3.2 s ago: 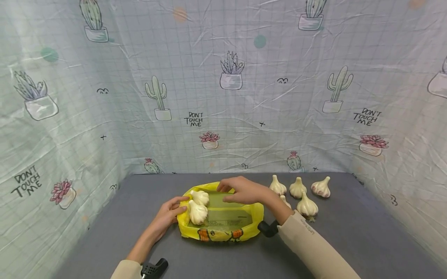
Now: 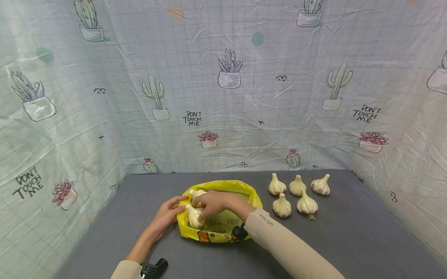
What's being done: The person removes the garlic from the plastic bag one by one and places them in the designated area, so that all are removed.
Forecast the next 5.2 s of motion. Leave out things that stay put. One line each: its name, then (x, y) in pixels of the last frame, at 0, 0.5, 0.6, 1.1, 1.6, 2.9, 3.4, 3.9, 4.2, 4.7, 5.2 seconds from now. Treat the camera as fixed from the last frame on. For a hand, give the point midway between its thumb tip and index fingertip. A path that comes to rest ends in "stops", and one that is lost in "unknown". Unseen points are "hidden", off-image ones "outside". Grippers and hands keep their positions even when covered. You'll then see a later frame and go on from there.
white garlic bulb: (196, 217) (195, 218) (195, 218) (198, 217) (199, 212) (215, 198) (226, 196) (237, 196) (246, 196) (256, 196) (262, 196)
right hand: (194, 217) (193, 220) (193, 220) (195, 216) (196, 213) (211, 199) (223, 197) (235, 197) (245, 196) (255, 196) (261, 197)

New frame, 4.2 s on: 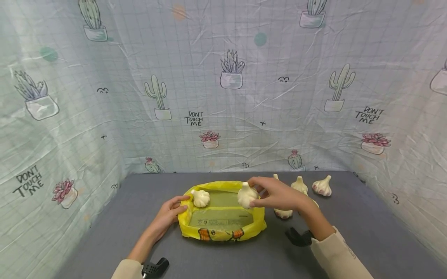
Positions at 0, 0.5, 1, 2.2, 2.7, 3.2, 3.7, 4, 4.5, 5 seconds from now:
white garlic bulb: (248, 196) (257, 197) (264, 197) (290, 191) (302, 186) (315, 184) (326, 188) (328, 191) (331, 196) (330, 200)
right hand: (246, 196) (257, 196) (263, 197) (291, 189) (303, 183) (316, 181) (326, 185) (330, 187) (333, 195) (331, 198)

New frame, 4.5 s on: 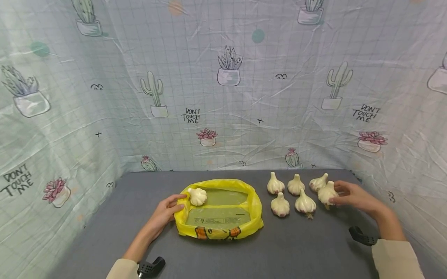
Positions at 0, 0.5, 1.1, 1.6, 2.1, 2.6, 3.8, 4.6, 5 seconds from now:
right hand: (330, 193) (329, 196) (329, 197) (330, 202) (329, 199) (328, 198) (328, 198) (331, 189) (332, 180)

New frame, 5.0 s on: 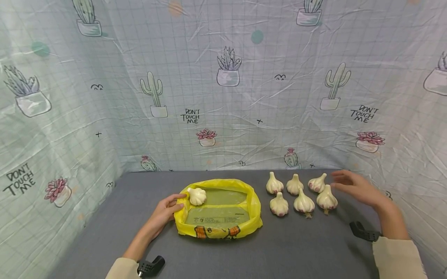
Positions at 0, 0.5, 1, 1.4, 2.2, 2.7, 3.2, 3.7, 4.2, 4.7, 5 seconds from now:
right hand: (330, 180) (327, 177) (325, 177) (324, 176) (317, 176) (301, 177) (269, 181) (236, 182) (215, 182) (202, 184) (199, 188)

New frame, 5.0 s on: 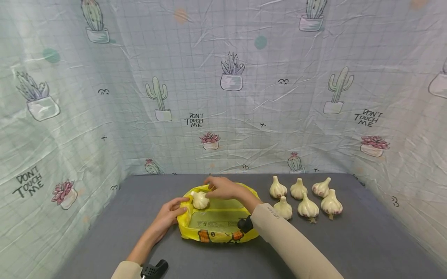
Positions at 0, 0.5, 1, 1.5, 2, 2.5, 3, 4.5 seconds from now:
white garlic bulb: (200, 200) (200, 200) (200, 200) (204, 204) (205, 205) (205, 204) (205, 201) (219, 192)
right hand: (202, 191) (198, 196) (195, 199) (198, 202) (197, 205) (198, 205) (197, 202) (211, 193)

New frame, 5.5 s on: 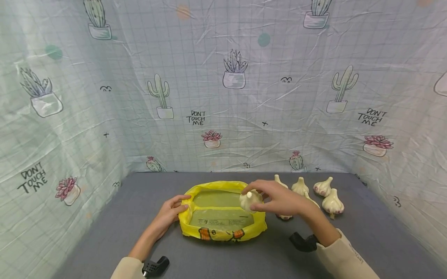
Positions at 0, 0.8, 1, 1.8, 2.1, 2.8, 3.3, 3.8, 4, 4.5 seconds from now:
white garlic bulb: (251, 201) (278, 214) (282, 217) (288, 226) (290, 231) (289, 231) (290, 233) stops
right hand: (244, 201) (273, 212) (277, 216) (285, 228) (287, 233) stops

